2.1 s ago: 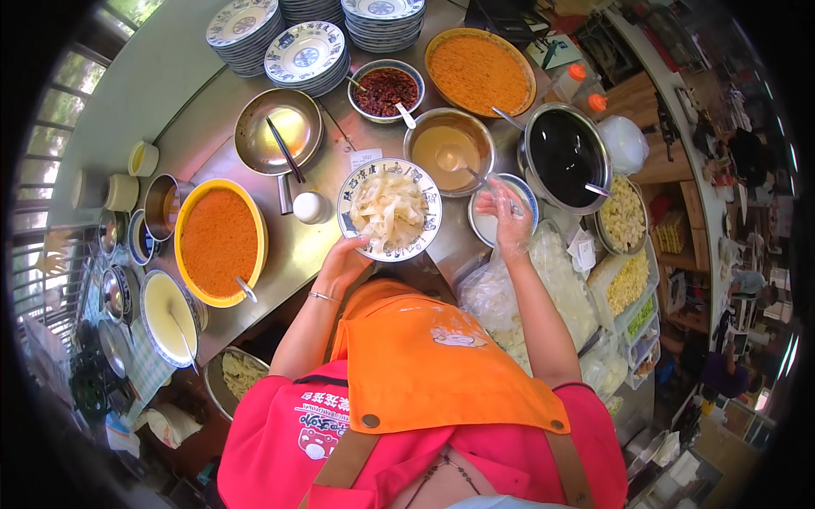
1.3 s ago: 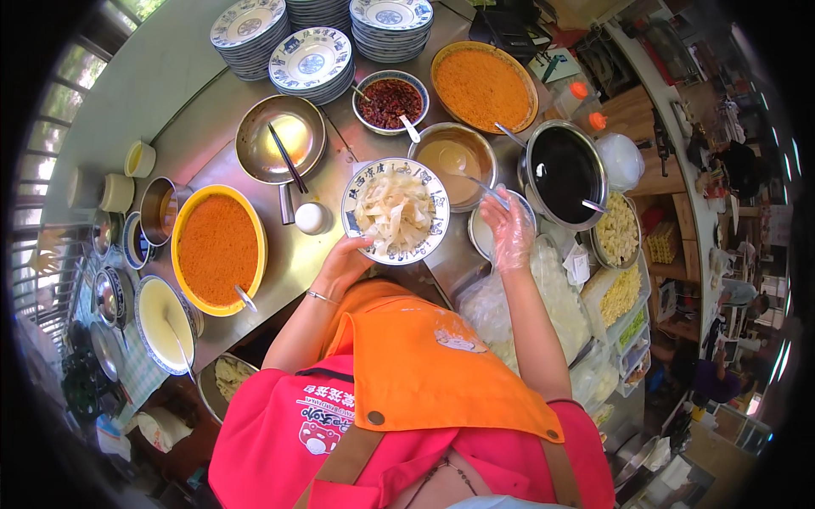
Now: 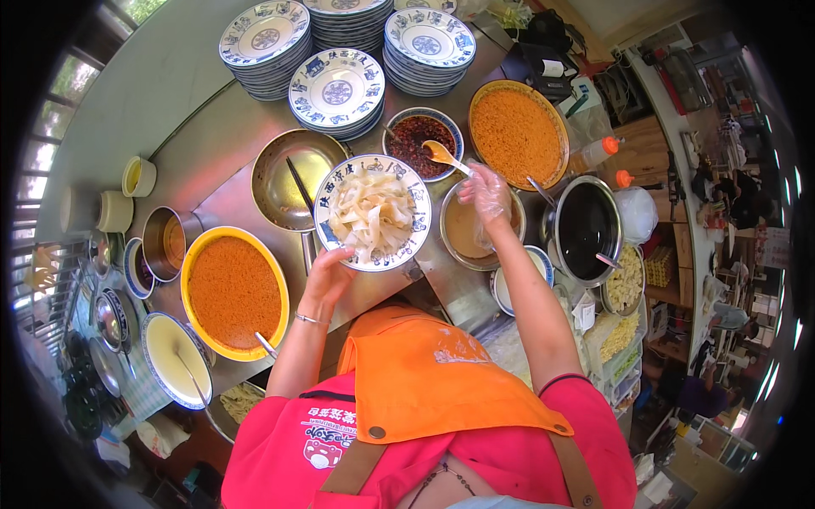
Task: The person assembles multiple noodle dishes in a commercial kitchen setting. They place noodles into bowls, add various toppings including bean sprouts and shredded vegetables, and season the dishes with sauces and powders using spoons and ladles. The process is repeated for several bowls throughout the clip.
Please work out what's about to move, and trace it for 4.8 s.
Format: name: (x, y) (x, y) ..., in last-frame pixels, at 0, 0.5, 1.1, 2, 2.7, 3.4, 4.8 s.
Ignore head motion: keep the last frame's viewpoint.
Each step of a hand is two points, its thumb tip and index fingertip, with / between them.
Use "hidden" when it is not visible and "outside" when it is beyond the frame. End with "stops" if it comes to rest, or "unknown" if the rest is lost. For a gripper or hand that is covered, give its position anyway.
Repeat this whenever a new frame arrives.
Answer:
blue-and-white patterned bowl: (373, 213) (370, 200) (380, 189) (420, 201) (441, 185) (475, 171) (538, 347)
oil-stained metal ladle: (541, 191) (541, 191) (541, 191) (534, 149) (535, 152) (541, 170) (550, 197)
left hand: (352, 250)/(354, 221) (352, 237)/(355, 209) (362, 222)/(369, 197) (397, 230)/(405, 206) (421, 208)/(430, 187) (458, 188)/(467, 172) (539, 382)/(542, 351)
right hand: (473, 173)/(467, 164) (482, 181)/(476, 170) (466, 183)/(476, 162) (543, 156)/(537, 148) (563, 166)/(555, 159) (543, 259)/(546, 238) (615, 351)/(621, 348)

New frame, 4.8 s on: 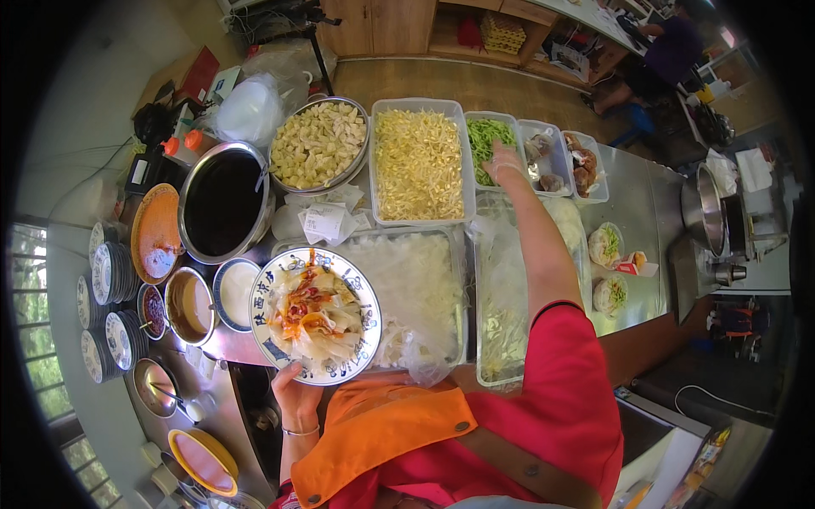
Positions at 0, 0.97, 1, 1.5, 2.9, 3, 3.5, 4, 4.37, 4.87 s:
blue-and-white patterned bowl: (316, 316) (443, 274) (447, 277) (544, 316) (641, 283) stops
blue-and-white patterned bowl: (118, 340) (118, 340) (118, 340) (118, 340) (118, 340) (118, 340) (118, 340) (118, 340) (118, 350) (136, 337)
handful of shredded cucumber: (498, 153) (461, 287) (461, 298) (573, 333) (645, 286) (644, 302) hidden hidden hidden hidden
left hand: (296, 367)/(294, 328) (416, 308)/(425, 283) (421, 310)/(430, 285) (536, 342)/(542, 324) (294, 326)/(294, 318) (257, 320)/(257, 313) (132, 359)/(141, 365) (132, 356)/(135, 361) (122, 373)/(125, 370) (166, 368)/(161, 358)
right hand: (490, 158)/(495, 145) (470, 279)/(467, 250) (472, 289)/(467, 260) (590, 335)/(571, 324) (645, 287)/(643, 285) (616, 267)/(616, 260) (427, 193)/(440, 164) (416, 197)/(418, 184) (433, 181)/(444, 164) (429, 174)/(440, 158)

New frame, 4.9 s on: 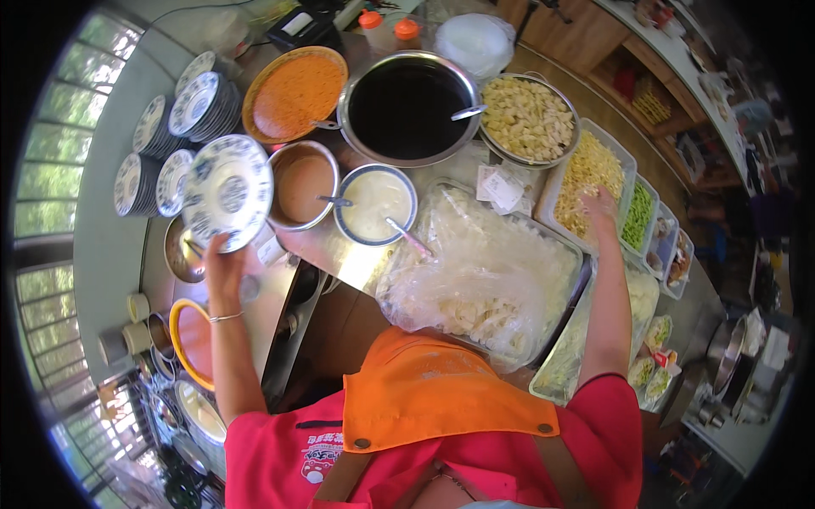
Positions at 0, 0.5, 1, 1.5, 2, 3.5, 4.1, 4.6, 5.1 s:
blue-and-white patterned bowl: (228, 193) (483, 208) (439, 224) (249, 261) (173, 202) (168, 263) stops
blue-and-white patterned bowl: (127, 185) (127, 185) (127, 185) (127, 185) (127, 185) (133, 188) (107, 206) (275, 198) (426, 221)
handful of bean sprouts: (591, 193) (542, 191) (559, 171) (514, 167) (452, 177) (408, 162) (434, 183) (368, 180) (430, 225)
left hand: (230, 239)/(227, 225) (454, 241)/(456, 216) (412, 260)/(415, 238) (259, 279)/(260, 267) (186, 222)/(189, 218) (140, 207)/(143, 221) (101, 217)/(96, 220) (252, 228)/(259, 206) (388, 245)/(395, 224)
right hand: (581, 195)/(591, 187) (539, 203)/(542, 177) (564, 180)/(565, 148) (520, 169)/(520, 137) (456, 180)/(460, 153) (410, 164)/(415, 140) (433, 189)/(442, 168) (368, 197)/(372, 167) (521, 134)/(525, 123)

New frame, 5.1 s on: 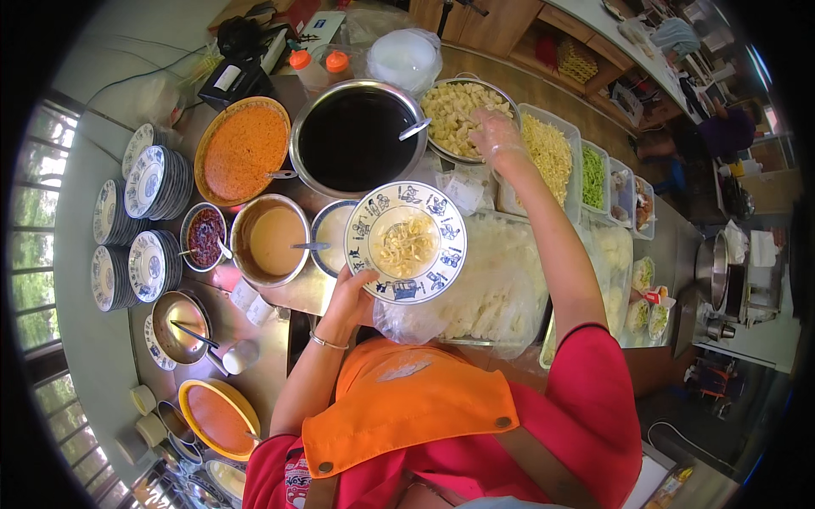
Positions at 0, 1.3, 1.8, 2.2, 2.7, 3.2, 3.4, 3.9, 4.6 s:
blue-and-white patterned bowl: (406, 243) (438, 223) (419, 264) (421, 311) (427, 332) (417, 328) (418, 320) (467, 312) (431, 309)
handful of bean sprouts: (407, 244) (432, 230) (407, 256) (395, 289) (403, 310) (405, 311) (409, 306) hidden hidden
handful of gluten cubes: (481, 125) (447, 214) (418, 252) (408, 289) (416, 307) (416, 306) (421, 301) hidden hidden
handful of wide white noodles: hidden hidden hidden hidden (486, 279) (537, 305) (560, 311) (466, 301) (432, 296)
left hand: (374, 273)/(374, 252) (409, 240)/(417, 221) (367, 276)/(377, 249) (363, 319)/(368, 287) (373, 338)/(380, 307) (377, 336)/(381, 307) (385, 326)/(389, 301) (437, 312)/(445, 293) (396, 310)/(404, 288)
right hand: (471, 137)/(471, 125) (461, 214)/(450, 190) (455, 302)/(481, 296) (470, 291)/(480, 280) (479, 284)/(488, 272) (542, 307)/(555, 285) (562, 315)/(583, 286) (488, 314)/(487, 280) (509, 296)/(509, 294)

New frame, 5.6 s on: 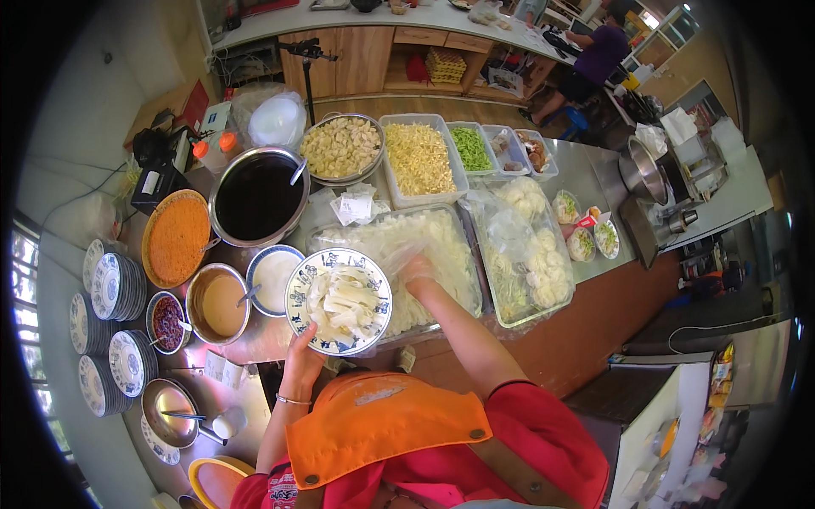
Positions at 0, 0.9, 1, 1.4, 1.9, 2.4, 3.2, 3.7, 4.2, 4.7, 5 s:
blue-and-white patterned bowl: (339, 302) (332, 296) (333, 297) (336, 293) (351, 289) (353, 291) (345, 288) (350, 290) (330, 292) (290, 338) (285, 340)
long steel ladle: (298, 172) (298, 172) (298, 172) (298, 172) (298, 172) (298, 172) (298, 172) (298, 172) (298, 172) (300, 173) (275, 193)
handful of wide white noodles: (341, 303) (338, 296) (339, 296) (340, 294) (350, 289) (351, 297) (345, 293) (338, 296) (332, 299) (294, 343) (289, 344)
handful of wide white noodles: hidden (415, 271) (412, 272) (421, 267) (394, 255) (347, 286) (347, 291) (336, 285) (331, 290) (290, 334) (285, 337)
left hand: (314, 325)/(316, 305) (306, 322)/(309, 303) (306, 320)/(310, 302) (313, 316)/(318, 299) (332, 309)/(334, 293) (330, 311)/(336, 296) (322, 307)/(330, 292) (322, 309)/(331, 294) (303, 314)/(315, 299) (274, 371)/(278, 352) (274, 373)/(276, 355)
right hand: (401, 262)/(404, 259) (416, 274)/(417, 271) (416, 274)/(417, 270) (436, 272)/(433, 259) (411, 258)/(406, 232) (372, 282)/(366, 263) (376, 286)/(379, 277) (337, 299)/(335, 263) (375, 257)/(374, 245) (310, 163)/(313, 156) (271, 182)/(276, 186)

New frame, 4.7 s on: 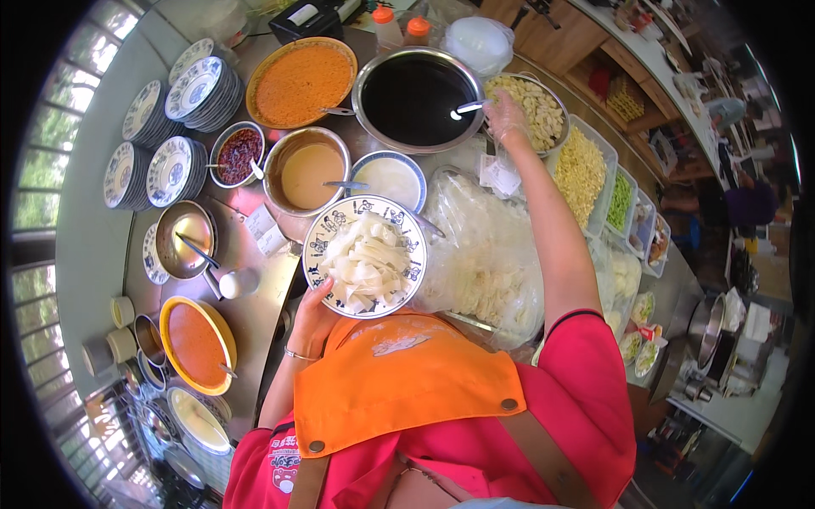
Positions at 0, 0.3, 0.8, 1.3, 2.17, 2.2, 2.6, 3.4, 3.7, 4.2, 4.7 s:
blue-and-white patterned bowl: (365, 256) (358, 254) (369, 205) (378, 167) (365, 173) (366, 173) (378, 169) (315, 254) (321, 261) (337, 252) (351, 236)
long steel ladle: (471, 107) (436, 107) (455, 100) (443, 124) (451, 116) (454, 116) (438, 138) (406, 105) stops
small steel ladle: (429, 224) (429, 224) (429, 224) (429, 224) (429, 224) (429, 224) (429, 224) (429, 224) (392, 218) (396, 212) (357, 230)
handful of wide white noodles: (365, 263) (359, 260) (370, 212) (379, 174) (368, 178) (368, 179) (380, 175) (317, 258) (324, 264) (340, 256) (354, 242)
handful of wide white noodles: (368, 253) (360, 251) (371, 204) (379, 167) (370, 171) (370, 171) (380, 168) (316, 250) (323, 258) (339, 250) (353, 236)
left hand: (330, 280)/(342, 259) (328, 281)/(337, 260) (335, 227)/(347, 214) (346, 183)/(360, 172) (337, 191)/(350, 177) (338, 190)/(351, 177) (347, 184)/(363, 171) (292, 280)/(300, 260) (298, 288)/(307, 267) (315, 276)/(323, 257) (327, 260)/(336, 243)
right hand: (486, 105)/(492, 100) (438, 95)/(439, 101) (486, 86)/(477, 91) (496, 118)/(483, 121) (481, 115)/(475, 113) (487, 114)/(480, 113) (483, 146)/(474, 137) (447, 198)/(457, 192) (427, 216)/(433, 216) (462, 221)/(464, 225) (455, 235)/(462, 235)

